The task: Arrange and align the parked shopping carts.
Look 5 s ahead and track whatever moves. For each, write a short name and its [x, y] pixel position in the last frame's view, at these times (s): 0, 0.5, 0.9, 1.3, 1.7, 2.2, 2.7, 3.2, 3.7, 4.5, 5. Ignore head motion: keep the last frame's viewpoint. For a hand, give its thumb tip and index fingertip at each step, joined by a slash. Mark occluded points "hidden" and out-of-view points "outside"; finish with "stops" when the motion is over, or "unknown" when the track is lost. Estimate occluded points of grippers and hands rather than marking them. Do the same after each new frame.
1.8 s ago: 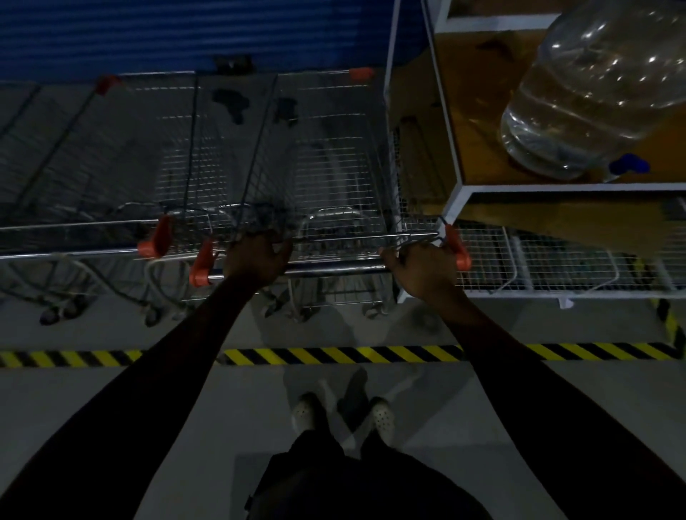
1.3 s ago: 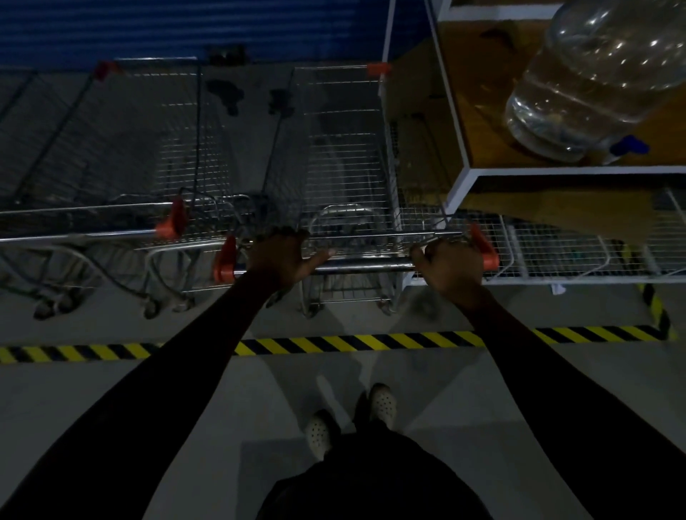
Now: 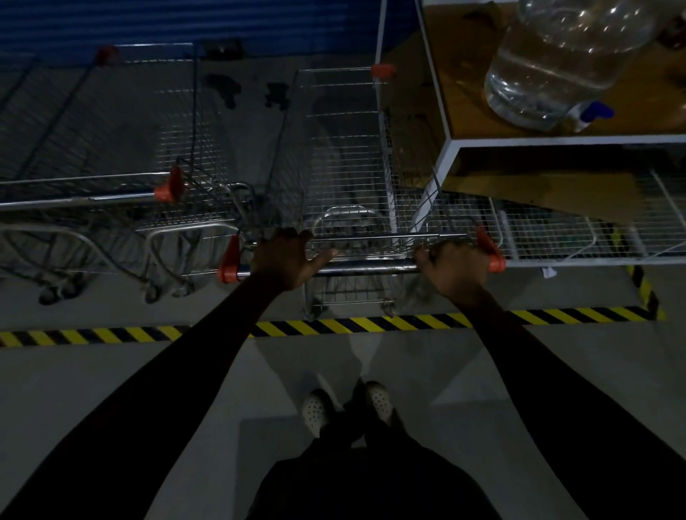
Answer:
wire shopping cart with orange right corner: [348, 182] [349, 181] [348, 181] [349, 182] [349, 182] [375, 175] stops
wire shopping cart with orange left corner: [129, 134] [129, 134] [129, 134] [129, 134] [129, 134] [129, 134] [129, 134] [124, 140] [145, 149] [172, 97] [200, 102]
left hand: [335, 249]/[310, 235] [340, 249]/[316, 240] [340, 248]/[315, 239] [342, 249]/[315, 238] [336, 245]/[315, 235] [214, 200]/[198, 190] [30, 209]/[27, 197] [33, 195]/[13, 172] [32, 214]/[31, 171] [78, 138]/[80, 106] [97, 142]/[108, 110]
right hand: [420, 244]/[441, 269] [422, 245]/[443, 271] [424, 244]/[444, 270] [421, 245]/[438, 268] [424, 234]/[429, 240] [299, 193]/[308, 160] [144, 199]/[150, 166] [75, 178]/[102, 155] [116, 207]/[124, 164] [125, 120]/[158, 104] [149, 136]/[181, 121]

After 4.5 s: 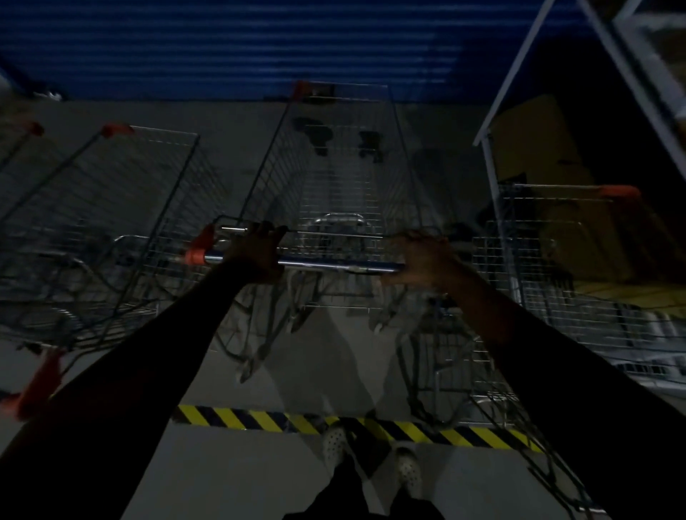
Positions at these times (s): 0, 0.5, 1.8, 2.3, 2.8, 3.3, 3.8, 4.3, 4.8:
wire shopping cart with orange left corner: [334, 188] [367, 198] [383, 293] [376, 316] [375, 316] [373, 313] stops
left hand: [281, 276]/[280, 230] [304, 283]/[315, 238] [303, 497]/[308, 410] outside/[304, 460] outside/[312, 472] outside/[312, 467] outside/[317, 473] outside/[318, 482] outside/[317, 490]
right hand: [373, 282]/[384, 241] [405, 307]/[415, 267] outside/[451, 449] outside/[454, 516] outside/[466, 516] outside outside outside outside

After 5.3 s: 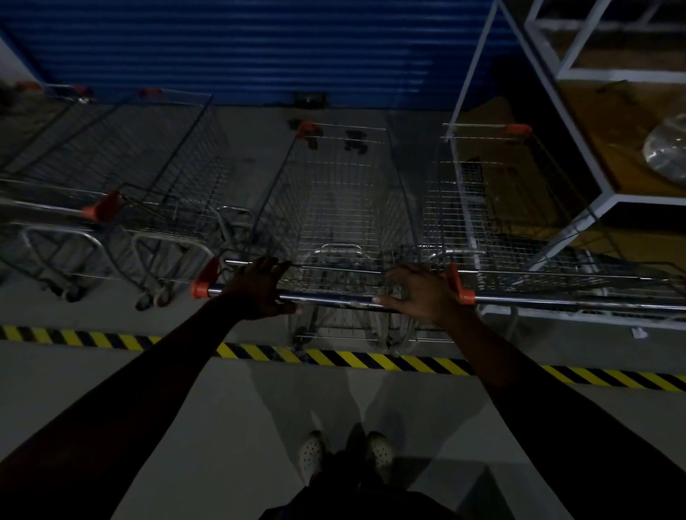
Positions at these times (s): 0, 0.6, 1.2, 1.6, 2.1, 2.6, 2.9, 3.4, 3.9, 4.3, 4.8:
wire shopping cart with tape-wrapped handle: [129, 166] [129, 166] [129, 166] [129, 166] [129, 166] [129, 166] [129, 166] [125, 167] [142, 156] [173, 138] [207, 134]
left hand: [304, 308]/[287, 259] [303, 299]/[281, 275] [308, 285]/[291, 264] [298, 262]/[282, 231] [96, 211]/[83, 174] outside outside outside [36, 194]/[42, 159] [67, 160]/[85, 144] [121, 151]/[123, 144]
right hand: [377, 295]/[386, 277] [377, 280]/[394, 282] [376, 293]/[386, 279] [341, 276]/[355, 243] [156, 210]/[193, 166] outside/[7, 133] outside/[13, 147] [47, 216]/[55, 198] [90, 204]/[95, 187] [128, 178]/[137, 154] [169, 165]/[185, 147]

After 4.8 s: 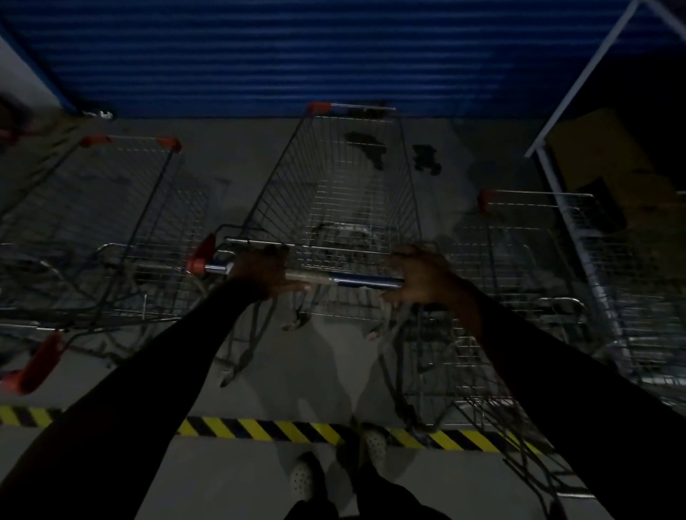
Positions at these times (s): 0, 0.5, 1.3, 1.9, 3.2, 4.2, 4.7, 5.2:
wire shopping cart with tape-wrapped handle: [343, 204] [348, 220] [355, 281] [354, 300] [351, 308] [351, 303] [362, 292] [362, 292]
left hand: [313, 287]/[284, 255] [311, 327]/[277, 312] [304, 496]/[255, 461] outside outside outside outside unknown
right hand: [380, 303]/[381, 262] [390, 349]/[393, 305] [396, 515]/[424, 470] outside/[428, 512] outside outside outside outside

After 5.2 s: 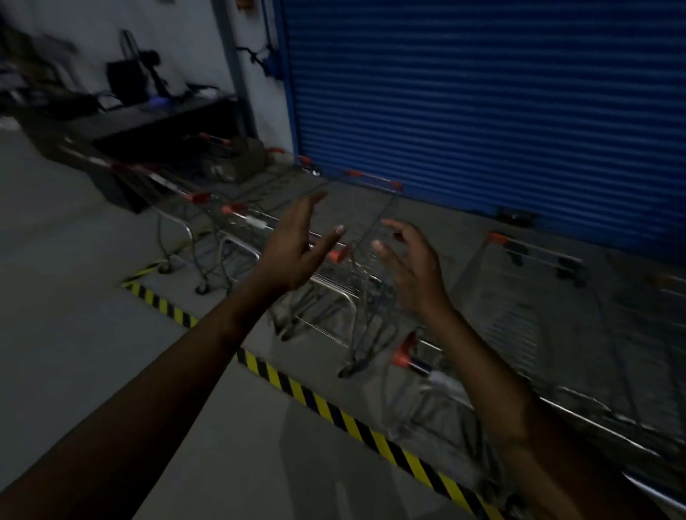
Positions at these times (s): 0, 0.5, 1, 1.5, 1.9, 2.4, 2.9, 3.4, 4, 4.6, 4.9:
wire shopping cart with two orange corners: [332, 223] [332, 223] [332, 223] [334, 218] [345, 218] [384, 214] [401, 213] [391, 228] [387, 250] [375, 262] [369, 266]
left hand: [340, 228]/[324, 197] [210, 194]/[216, 195] [239, 199]/[238, 202] [262, 215]/[256, 202] [277, 220]/[287, 211] [329, 210]/[334, 206] [350, 209]/[354, 204] [333, 226]/[338, 219] [311, 255]/[321, 243] [294, 275]/[305, 259] [284, 279]/[298, 262]
right hand: [378, 241]/[380, 224] [256, 198]/[268, 179] [281, 209]/[280, 209] [294, 247]/[306, 232] [309, 237]/[330, 226] [357, 222]/[381, 224] [380, 224]/[400, 228] [363, 242]/[390, 250] [346, 285]/[374, 287] [331, 299]/[358, 307] [323, 310]/[350, 312]

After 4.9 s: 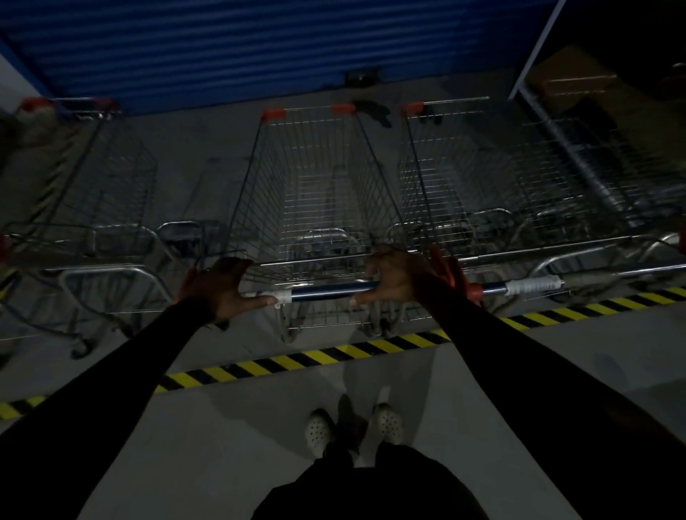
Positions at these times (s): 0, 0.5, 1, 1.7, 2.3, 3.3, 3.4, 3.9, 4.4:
wire shopping cart with two orange corners: [316, 209] [319, 218] [313, 219] [306, 229] [311, 227] [314, 228] [313, 228] [311, 228] [305, 227]
left hand: [272, 297]/[253, 259] [274, 309]/[255, 271] [273, 312]/[253, 274] [276, 324]/[255, 286] [275, 325]/[256, 285] [271, 325]/[249, 283] [270, 326]/[249, 283] [270, 325]/[248, 286] [262, 324]/[244, 284]
right hand: [351, 300]/[370, 279] [356, 313]/[374, 290] [363, 316]/[380, 296] [355, 319]/[385, 303] [372, 318]/[387, 296] [353, 322]/[371, 295] [353, 322]/[370, 295] [350, 320]/[370, 299] [346, 322]/[364, 295]

